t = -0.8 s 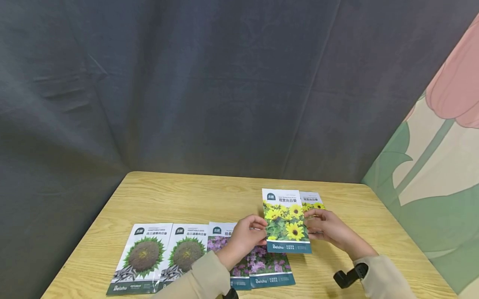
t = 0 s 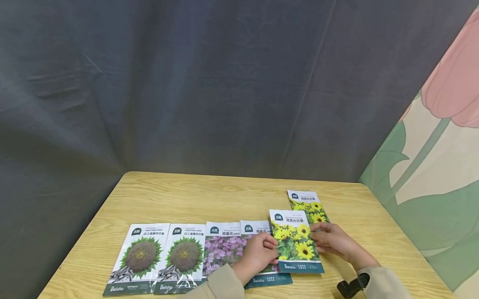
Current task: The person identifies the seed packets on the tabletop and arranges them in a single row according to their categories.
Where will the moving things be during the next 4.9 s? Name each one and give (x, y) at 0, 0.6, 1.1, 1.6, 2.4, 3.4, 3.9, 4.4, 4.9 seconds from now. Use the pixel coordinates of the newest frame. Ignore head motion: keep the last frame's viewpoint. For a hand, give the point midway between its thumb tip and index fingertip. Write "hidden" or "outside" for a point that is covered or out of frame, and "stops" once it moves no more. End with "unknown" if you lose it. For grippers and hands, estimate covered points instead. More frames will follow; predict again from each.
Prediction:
yellow sunflower seed packet: (296, 241) (300, 252) stops
yellow sunflower seed packet: (309, 211) (309, 211) (309, 211) (309, 211) (309, 211) (309, 211) (308, 211) (307, 209) (310, 197)
left hand: (283, 250) (288, 263) (289, 264) (291, 264) (293, 258) (296, 212) (293, 210) (302, 210) (303, 200)
right hand: (314, 233) (317, 235) (317, 236) (317, 235) (320, 233) (328, 216) (326, 216) (327, 213) (334, 199)

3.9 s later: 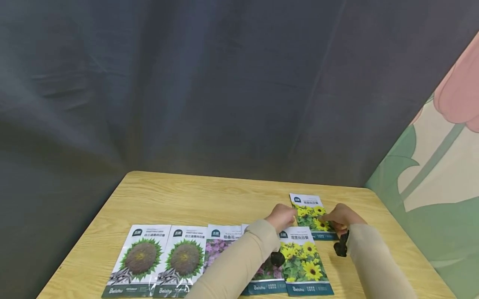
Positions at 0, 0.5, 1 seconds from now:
yellow sunflower seed packet: (312, 216) (311, 214) (315, 202)
left hand: (296, 214) (306, 215) (307, 204)
right hand: (331, 222) (332, 218) (340, 204)

